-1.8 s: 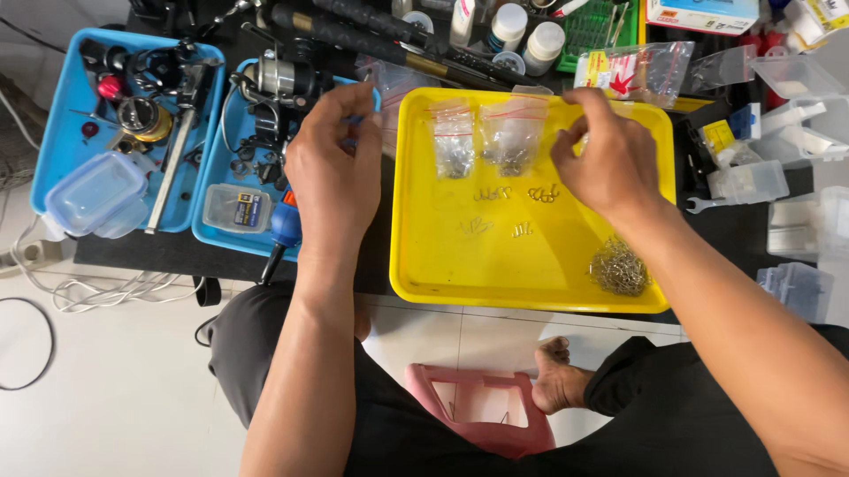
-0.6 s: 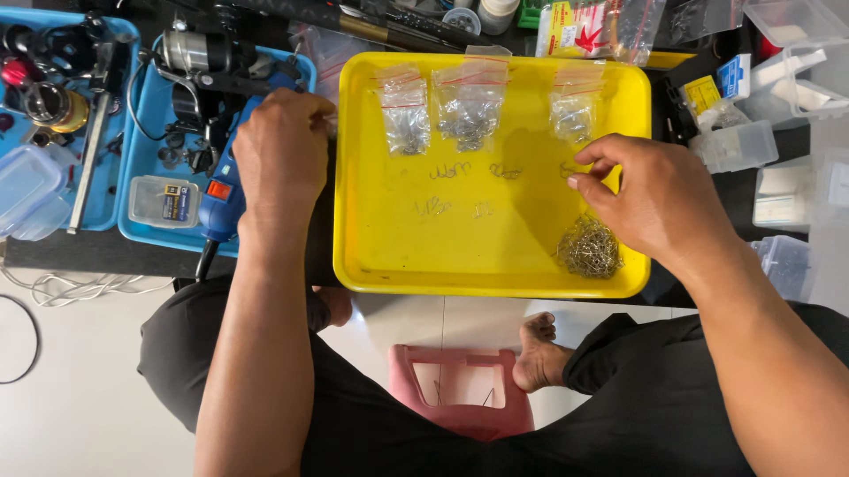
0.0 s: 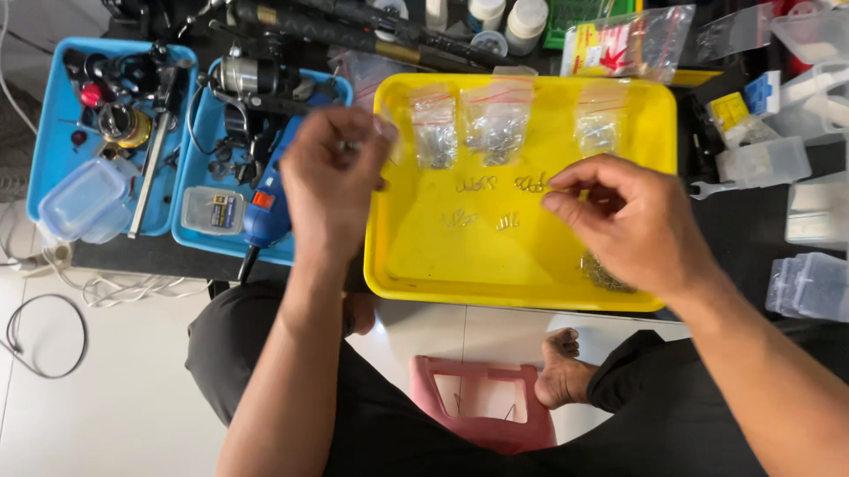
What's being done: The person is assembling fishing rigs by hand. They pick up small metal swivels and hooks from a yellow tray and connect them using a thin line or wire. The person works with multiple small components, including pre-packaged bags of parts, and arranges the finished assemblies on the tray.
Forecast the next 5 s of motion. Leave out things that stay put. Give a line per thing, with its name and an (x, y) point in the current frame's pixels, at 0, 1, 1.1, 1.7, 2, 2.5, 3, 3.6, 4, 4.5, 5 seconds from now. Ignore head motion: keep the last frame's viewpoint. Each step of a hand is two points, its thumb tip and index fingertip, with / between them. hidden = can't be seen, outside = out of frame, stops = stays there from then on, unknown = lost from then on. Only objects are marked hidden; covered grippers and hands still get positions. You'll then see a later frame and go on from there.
small clear zip bag with red seal: (386, 136) (510, 201) (520, 200) (525, 214) (527, 206) (506, 194) (466, 180) (470, 182) (487, 193) (491, 201) (476, 187)
left hand: (387, 133)/(376, 128) (504, 222)/(486, 187) (511, 230)/(501, 194) (512, 228)/(515, 205) (522, 236)/(515, 172) (529, 215)/(509, 165) (502, 200)/(480, 151) (499, 204)/(484, 155) (518, 214)/(504, 165) (528, 221)/(510, 172) (515, 208)/(492, 153)
right hand: (548, 211)/(552, 192) (532, 203)/(523, 202) (538, 203)/(526, 201) (529, 218)/(528, 197) (530, 201)/(531, 189) (521, 187)/(525, 170) (543, 189)/(548, 166) (545, 175)/(542, 178) (533, 194)/(528, 195) (544, 185)/(533, 184) (552, 178)/(550, 179)

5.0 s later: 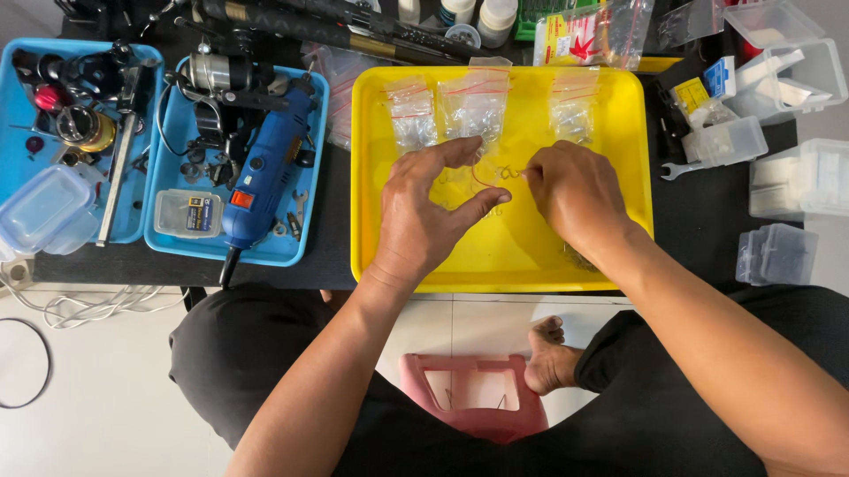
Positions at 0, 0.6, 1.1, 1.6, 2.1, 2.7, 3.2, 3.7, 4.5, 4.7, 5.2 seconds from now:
left hand: (503, 195)/(477, 141) (510, 198)/(491, 152) (495, 187)/(468, 134) (498, 191)/(473, 141) (499, 193)/(475, 144) (499, 192)/(477, 145) (496, 186)/(469, 136) (498, 189)/(473, 140) (509, 197)/(489, 153) (507, 195)/(487, 151) (499, 190)/(475, 142)
right hand: (534, 166)/(532, 168) (516, 177)/(514, 182) (512, 169)/(505, 150) (517, 172)/(513, 170) (521, 179)/(519, 177) (508, 174)/(509, 172) (517, 174)/(510, 156) (518, 176)/(516, 171) (504, 172)/(504, 170) (523, 156)/(522, 157) (526, 179)/(530, 183)

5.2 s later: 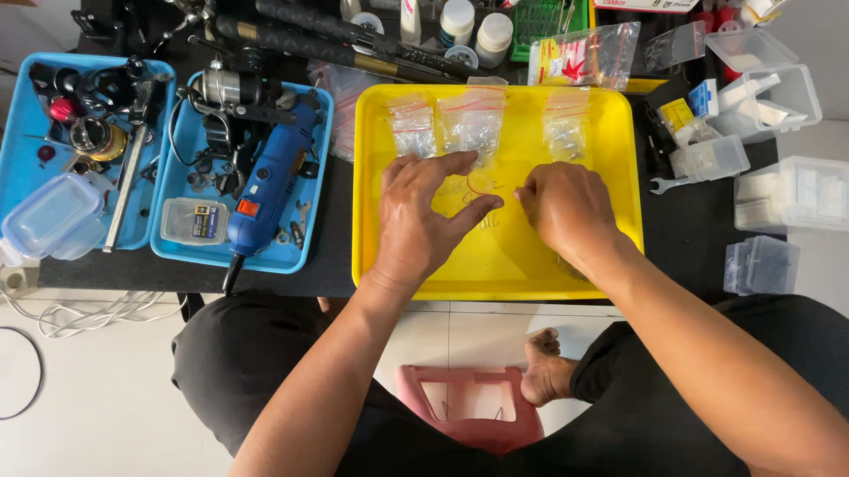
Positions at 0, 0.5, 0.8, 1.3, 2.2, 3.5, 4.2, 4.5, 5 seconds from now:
small clear zip bag with red seal: (459, 186) (459, 187) (459, 187) (465, 191) (458, 183) (458, 185) (445, 172) stops
left hand: (497, 199)/(474, 154) (497, 201)/(474, 155) (497, 200)/(474, 156) (503, 205)/(483, 161) (494, 195)/(471, 153) (500, 203)/(475, 152) (479, 184)/(456, 136) (472, 178)/(448, 131) (476, 180)/(454, 136)
right hand: (522, 191)/(526, 195) (518, 199)/(519, 198) (507, 188)/(513, 179) (507, 178)/(491, 170) (501, 163)/(500, 162) (497, 197)/(490, 185) (492, 187)/(483, 180) (497, 177)/(490, 168) (495, 189)/(491, 199)

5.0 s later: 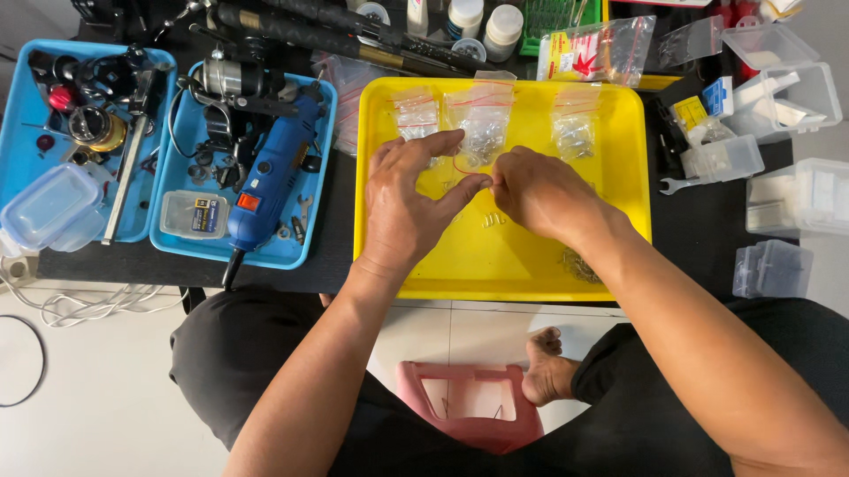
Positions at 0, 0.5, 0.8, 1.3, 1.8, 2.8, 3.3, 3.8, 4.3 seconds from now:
small clear zip bag with red seal: (446, 166) (441, 161) (432, 155) (458, 175) (426, 151) (437, 162) (449, 167) (414, 145) (416, 150)
left hand: (481, 178)/(460, 132) (479, 173)/(455, 128) (469, 167)/(443, 120) (487, 187)/(472, 144) (465, 166)/(432, 117) (469, 172)/(445, 127) (482, 179)/(459, 132) (453, 156)/(420, 105) (452, 161)/(422, 112)
right hand: (500, 187)/(496, 197) (508, 175)/(507, 187) (497, 184)/(506, 186) (497, 169)/(514, 181) (493, 159)/(490, 161) (497, 147)/(493, 141) (480, 144)/(466, 144) (462, 185)/(457, 174) (464, 186)/(460, 177)

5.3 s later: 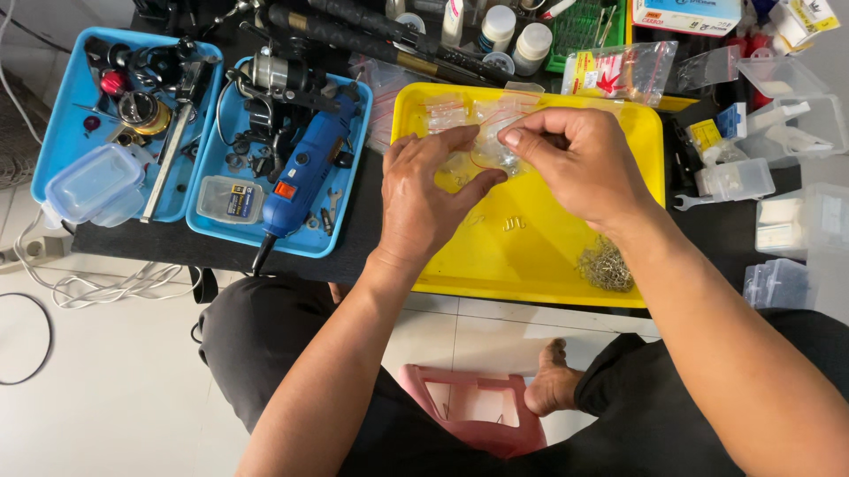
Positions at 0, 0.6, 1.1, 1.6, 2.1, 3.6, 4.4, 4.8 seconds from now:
small clear zip bag with red seal: (463, 162) (446, 149) (454, 159) (450, 155) (440, 146) (497, 178) (469, 162) (450, 155)
left hand: (499, 174)/(475, 128) (481, 159)/(454, 112) (494, 172)/(465, 131) (489, 167)/(459, 128) (472, 155)/(445, 109) (489, 158)/(488, 153) (360, 94)/(367, 90) (359, 92)/(365, 86)
right hand: (506, 134)/(500, 134) (485, 195)/(488, 190) (514, 138)/(525, 131) (502, 138)/(504, 130) (475, 188)/(475, 183) (517, 151)/(510, 135) (492, 139)/(489, 140) (463, 136)/(461, 129)

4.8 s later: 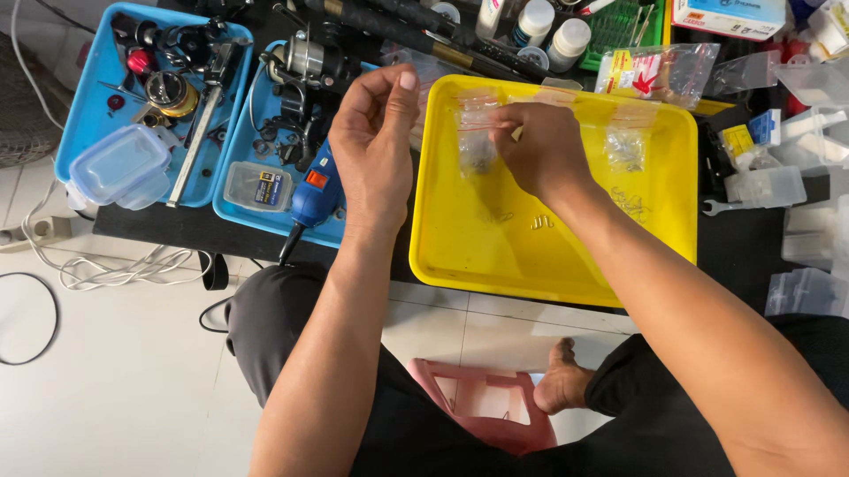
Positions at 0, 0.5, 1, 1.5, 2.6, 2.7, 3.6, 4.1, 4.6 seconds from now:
left hand: (407, 80)/(410, 75) (392, 138)/(411, 112) (410, 119)/(420, 101) (409, 123)/(418, 116) (398, 140)/(410, 117) (398, 140)/(410, 117) (533, 206)/(552, 191) (641, 300)/(632, 279) (616, 308)/(619, 289)
right hand: (495, 130)/(492, 123) (587, 209)/(595, 179) (630, 241)/(636, 209) (635, 239)/(639, 206) (636, 211)/(623, 193) (641, 208)/(629, 195) (635, 193)/(639, 186) (650, 241)/(652, 250) (641, 247)/(650, 249)

